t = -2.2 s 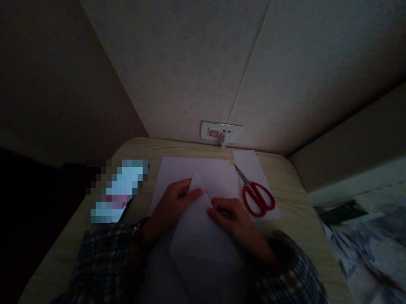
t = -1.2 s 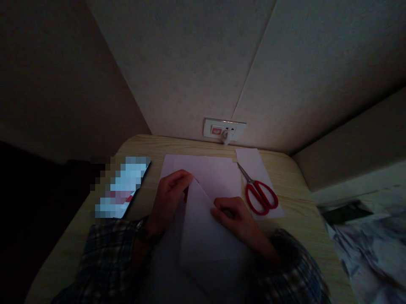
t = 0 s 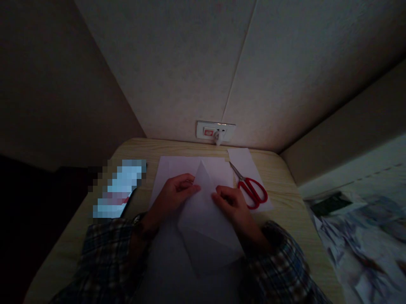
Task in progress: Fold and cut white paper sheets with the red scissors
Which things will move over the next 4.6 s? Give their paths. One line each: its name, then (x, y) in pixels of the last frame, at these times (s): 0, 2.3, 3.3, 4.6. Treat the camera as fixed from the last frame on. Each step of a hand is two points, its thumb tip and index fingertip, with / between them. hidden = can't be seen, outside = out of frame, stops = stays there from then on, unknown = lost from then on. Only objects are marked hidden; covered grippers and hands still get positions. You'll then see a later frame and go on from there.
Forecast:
folded white paper sheet: (207, 224) (199, 235) (204, 218) (206, 211)
left hand: (201, 187)/(195, 189) (217, 206)/(223, 201) (209, 196)/(211, 191) (200, 184)/(197, 197)
right hand: (211, 194)/(223, 206) (228, 181)/(229, 186) (221, 185)/(220, 189) (214, 191)/(210, 190)

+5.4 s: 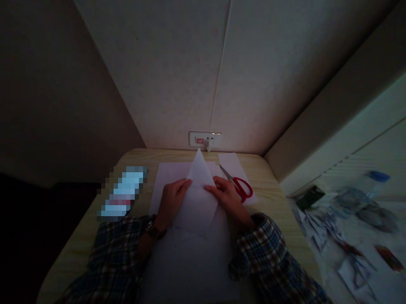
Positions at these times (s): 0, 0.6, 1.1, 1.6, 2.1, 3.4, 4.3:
folded white paper sheet: (197, 200) (199, 207) (201, 218) (201, 225) (199, 214) (191, 182) (198, 211)
left hand: (191, 180)/(185, 193) (198, 186)/(193, 198) (204, 194)/(193, 205) (206, 199)/(194, 210) (201, 191)/(193, 203) (180, 172)/(182, 174) (177, 173)/(192, 176)
right hand: (206, 186)/(207, 188) (208, 185)/(210, 185) (211, 182)/(210, 179) (222, 175)/(224, 185) (218, 177)/(215, 184) (212, 184)/(210, 173) (216, 193)/(210, 189)

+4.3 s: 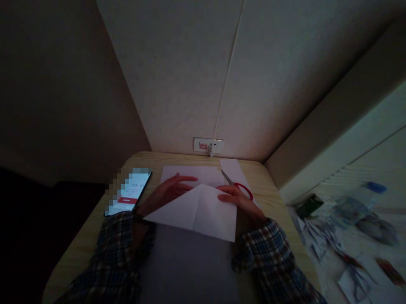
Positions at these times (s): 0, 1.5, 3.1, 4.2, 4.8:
folded white paper sheet: (200, 213) (204, 201) (203, 171) (206, 170) (207, 166)
left hand: (182, 175)/(196, 179) (200, 189)/(197, 188) (191, 180)/(191, 177) (194, 182)/(194, 180) (195, 182)/(196, 177)
right hand: (217, 196)/(212, 192) (219, 187)/(217, 174) unknown

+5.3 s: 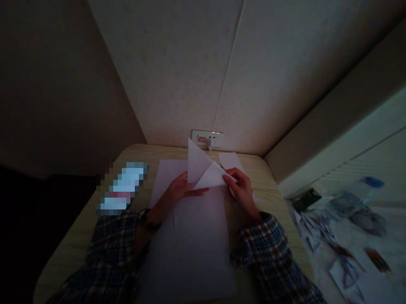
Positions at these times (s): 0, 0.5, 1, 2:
folded white paper sheet: (203, 168) (203, 168) (203, 168) (207, 177)
right hand: (224, 175)/(225, 179) (225, 175)/(225, 182) (223, 175)/(224, 179) (217, 179)/(220, 185)

